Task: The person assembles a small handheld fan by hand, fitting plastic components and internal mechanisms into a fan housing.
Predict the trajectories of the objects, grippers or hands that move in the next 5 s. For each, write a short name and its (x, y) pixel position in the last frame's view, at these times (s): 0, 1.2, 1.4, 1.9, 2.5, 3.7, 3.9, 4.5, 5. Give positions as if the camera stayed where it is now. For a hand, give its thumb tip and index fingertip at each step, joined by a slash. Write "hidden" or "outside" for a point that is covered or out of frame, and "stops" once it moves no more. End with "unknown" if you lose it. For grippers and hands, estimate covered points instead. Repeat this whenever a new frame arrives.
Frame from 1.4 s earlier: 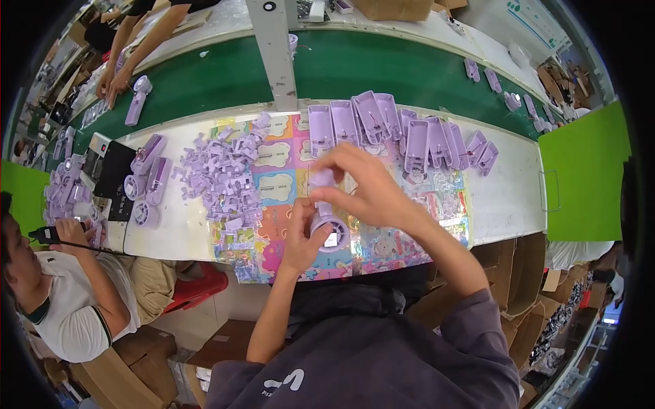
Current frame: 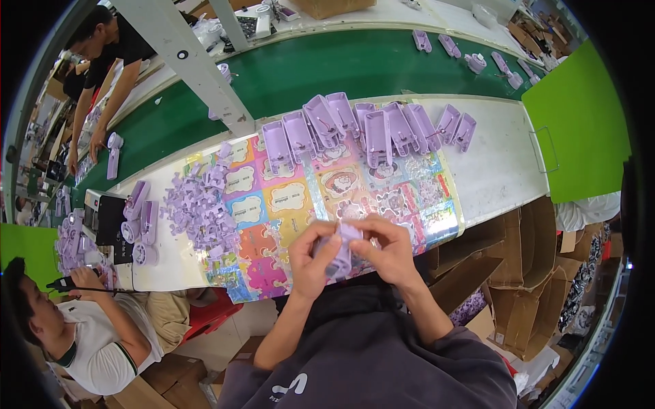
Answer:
round purple fan head: (336, 260) (360, 229) (366, 220) (359, 221) (362, 205) (277, 63) (259, 68) stops
purple fan handle shell: hidden (294, 195) (304, 218) (311, 227) (319, 224) (277, 94) (258, 95) stops
small purple hinge clip: (349, 233) (343, 224) (342, 223) (332, 226) (336, 215) (275, 76) (258, 81) stops
purple fan handle shell: (422, 41) (422, 41) (422, 41) (422, 41) (422, 41) (422, 41) (422, 41) (422, 41) (363, 36)
purple fan handle shell: (449, 46) (449, 46) (449, 46) (449, 46) (449, 46) (449, 46) (449, 46) (449, 46) (373, 35)
left hand: (337, 239)/(338, 235) (291, 210)/(295, 170) (300, 237)/(309, 196) (320, 247)/(320, 211) (333, 224)/(330, 203) (277, 77)/(273, 85) (275, 79)/(258, 72) (357, 193)/(352, 193) (359, 195)/(353, 197)
right hand: (347, 246)/(347, 225) (342, 247)/(360, 207) (347, 237)/(366, 195) (361, 235)/(351, 200) (367, 218)/(348, 185) (392, 191)/(393, 186) (391, 191)/(391, 186) (409, 54)/(400, 47) (372, 49)/(377, 42)

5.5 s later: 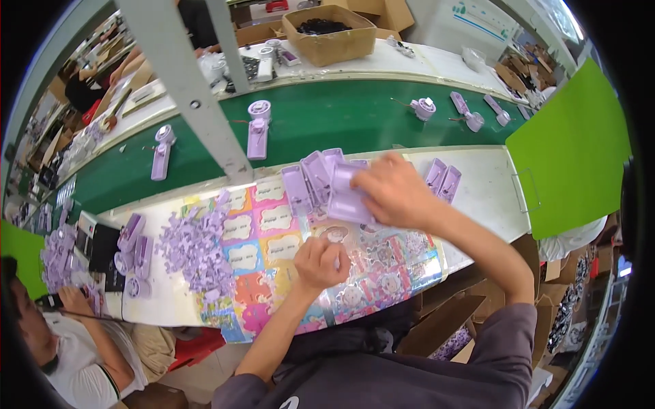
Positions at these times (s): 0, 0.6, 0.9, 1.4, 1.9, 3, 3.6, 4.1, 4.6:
purple fan handle shell: (348, 208) (316, 257) (329, 258) stops
purple fan handle shell: (348, 179) (337, 200) (332, 208) (327, 219) stops
round purple fan head: (424, 107) (424, 107) (424, 107) (424, 107) (402, 106) (320, 307) (328, 316) (337, 314) (338, 323)
small purple hinge clip: hidden hidden hidden (368, 105) (405, 92) (357, 281) (354, 303) (353, 299) (356, 309)
left hand: (338, 249)/(339, 248) (314, 266)/(296, 245) (321, 270)/(315, 258) (321, 277)/(319, 251) (320, 280)/(318, 268) (305, 274)/(326, 271) (321, 282)/(340, 289) (345, 307)/(345, 295) (350, 313)/(347, 308)
right hand: (369, 195)/(359, 186) (271, 230)/(252, 218) (234, 198)/(233, 194) (378, 113)/(373, 105) (396, 116)/(408, 93) (361, 294)/(360, 265) (361, 316)/(340, 293) (355, 305)/(355, 286) (356, 318)/(354, 305)

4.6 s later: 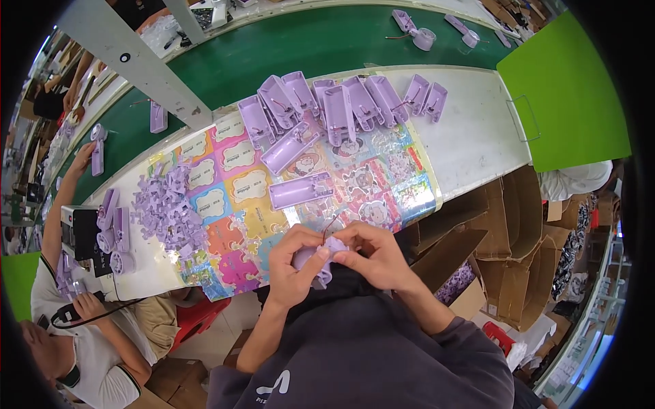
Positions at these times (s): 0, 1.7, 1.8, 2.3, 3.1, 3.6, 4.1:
purple fan handle shell: (301, 190) (315, 205) (312, 210) (334, 210) (324, 198) (248, 87) (232, 78)
round purple fan head: (313, 264) (373, 215) (372, 218) (404, 204) (391, 175) (270, 30) (227, 46)
small purple hinge clip: (334, 246) (346, 211) (343, 217) (378, 204) (285, 83) (259, 55) (228, 59)
left hand: (326, 251)/(323, 246) (324, 216)/(324, 186) (325, 222)/(324, 194) (347, 221)/(354, 194) (335, 206)/(335, 182) (259, 63)/(261, 59) (224, 65)/(224, 69)
right hand: (334, 257)/(331, 242) (373, 215)/(345, 196) (374, 216)/(343, 201) (389, 226)/(376, 200) (343, 244)/(326, 209) (371, 170)/(372, 161) (366, 174)/(368, 168)

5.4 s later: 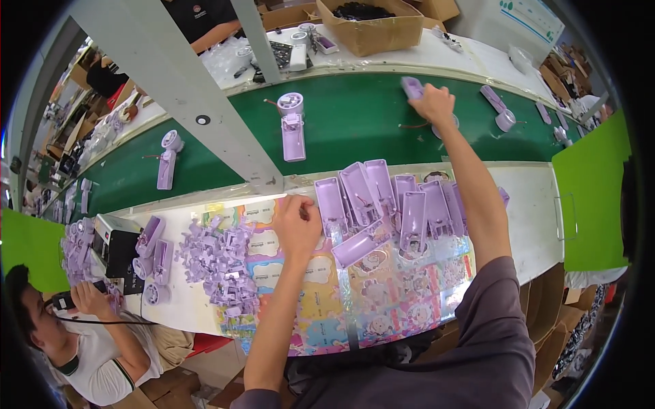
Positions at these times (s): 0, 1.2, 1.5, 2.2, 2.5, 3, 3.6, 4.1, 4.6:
purple fan handle shell: (412, 89) (403, 70) (406, 90) (335, 104) (364, 76) (352, 147) (307, 300) stops
round purple fan head: (444, 126) (393, 134) (394, 132) (376, 142) (377, 140) (381, 237) (381, 309) (385, 317) (361, 326)
left hand: (310, 205)/(310, 204) (308, 200)/(309, 202) (308, 202)/(308, 204) (306, 203)/(306, 202) (311, 200)/(310, 198) (305, 218)/(288, 192) (307, 311)/(297, 295) (389, 315)/(381, 289) (376, 315)/(360, 295)
right hand: (410, 101)/(425, 91) (392, 78)/(401, 73) (399, 84)/(398, 92) (342, 105)/(350, 97) (378, 71)/(376, 88) (387, 128)/(373, 147) (356, 257)/(343, 260) (358, 268)/(358, 269) (250, 284)/(243, 270)

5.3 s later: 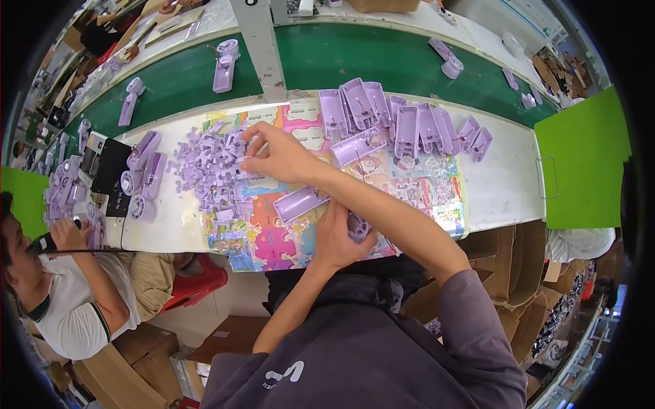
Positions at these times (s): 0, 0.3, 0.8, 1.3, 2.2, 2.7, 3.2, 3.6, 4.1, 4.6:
purple fan handle shell: (301, 202) (301, 202) (301, 202) (301, 202) (301, 202) (316, 203) (335, 224) (350, 215) (368, 173) (296, 69)
round purple fan head: (357, 226) (357, 225) (360, 220) (380, 228) (345, 224) (385, 222) (393, 217) (391, 216) (408, 173) (305, 43)
small purple hinge clip: (246, 162) (252, 154) (332, 144) (391, 204) (350, 203) (369, 215) (357, 221) (363, 214) (371, 171) (294, 57)
left hand: (374, 225)/(356, 194) (373, 228)/(356, 197) (373, 225)/(361, 196) (376, 235)/(376, 208) (351, 220)/(347, 208) (311, 219)/(306, 175) (330, 243)/(341, 207) (358, 228)/(352, 205) (363, 179)/(361, 158) (292, 58)/(285, 63)
right hand: (250, 166)/(249, 152) (255, 170)/(258, 156) (330, 162)/(315, 139) (393, 215)/(393, 197) (369, 242)/(385, 213) (375, 240)/(383, 202) (390, 240)/(373, 204) (397, 233)/(379, 202) (411, 207)/(420, 161) (414, 196)/(417, 192)

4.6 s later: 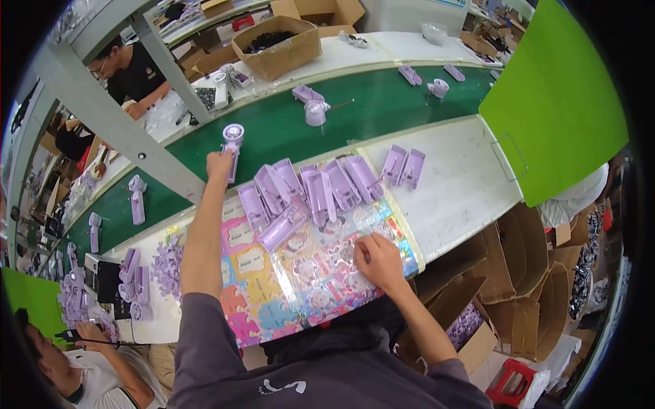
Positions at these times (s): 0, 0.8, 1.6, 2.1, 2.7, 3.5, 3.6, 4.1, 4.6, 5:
purple fan handle shell: (230, 164) (190, 183) stops
round purple fan head: (233, 134) (211, 142) stops
round purple fan head: (315, 112) (312, 110) (245, 301) (220, 298) (238, 296) (275, 314) (277, 305) (341, 261) (341, 267) (342, 261)
small purple hinge clip: hidden hidden hidden (217, 225) (272, 270) (297, 293) (298, 282) (355, 242) (353, 249) (352, 243)
purple fan handle shell: (306, 95) (306, 95) (306, 95) (306, 95) (306, 95) (306, 95) (306, 95) (306, 95) (273, 111) (288, 165)
left hand: (229, 150)/(226, 155) (317, 129)/(319, 104) (269, 296)/(249, 273) (245, 285)/(239, 270) (265, 286)/(253, 267) (290, 298)/(288, 292) (295, 291)/(292, 285) (265, 138)/(273, 118) (262, 127)/(272, 107) (290, 182)/(280, 153)
right hand: (359, 249)/(360, 244) (364, 248)/(366, 245) (266, 244)/(256, 238) (220, 234)/(211, 220) (275, 279)/(269, 264) (300, 301)/(295, 285) (304, 294)/(302, 277) (353, 243)/(357, 240) (350, 252)/(356, 249) (352, 245)/(358, 239)

